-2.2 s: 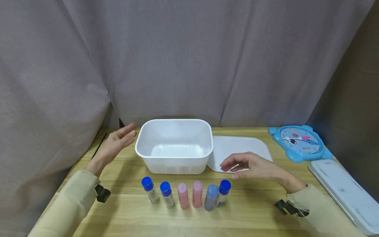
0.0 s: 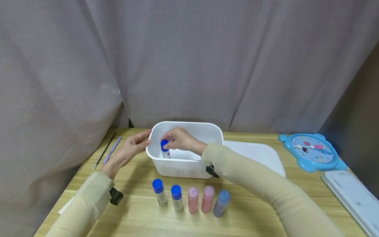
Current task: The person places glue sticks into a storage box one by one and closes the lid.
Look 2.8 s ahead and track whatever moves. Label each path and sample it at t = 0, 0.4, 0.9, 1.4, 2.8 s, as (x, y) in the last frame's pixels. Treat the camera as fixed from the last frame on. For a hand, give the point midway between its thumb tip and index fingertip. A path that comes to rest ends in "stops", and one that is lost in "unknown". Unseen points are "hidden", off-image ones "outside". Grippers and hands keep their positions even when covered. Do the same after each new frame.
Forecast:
light blue glue stick: (221, 203) (221, 203) (221, 203) (223, 201) (179, 139)

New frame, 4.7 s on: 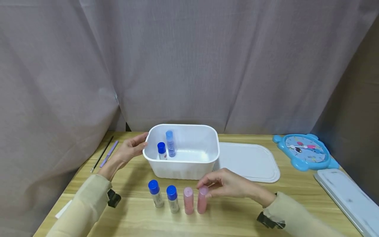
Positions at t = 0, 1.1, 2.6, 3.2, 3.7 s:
pink glue stick: hidden (184, 146) (177, 152) stops
pink glue stick: (189, 200) (189, 200) (189, 200) (189, 201) (199, 150)

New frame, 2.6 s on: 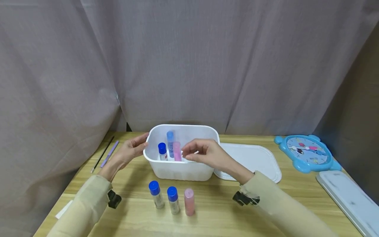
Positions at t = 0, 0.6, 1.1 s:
pink glue stick: (189, 201) (189, 201) (199, 151)
right hand: (190, 156) (193, 194) (210, 141)

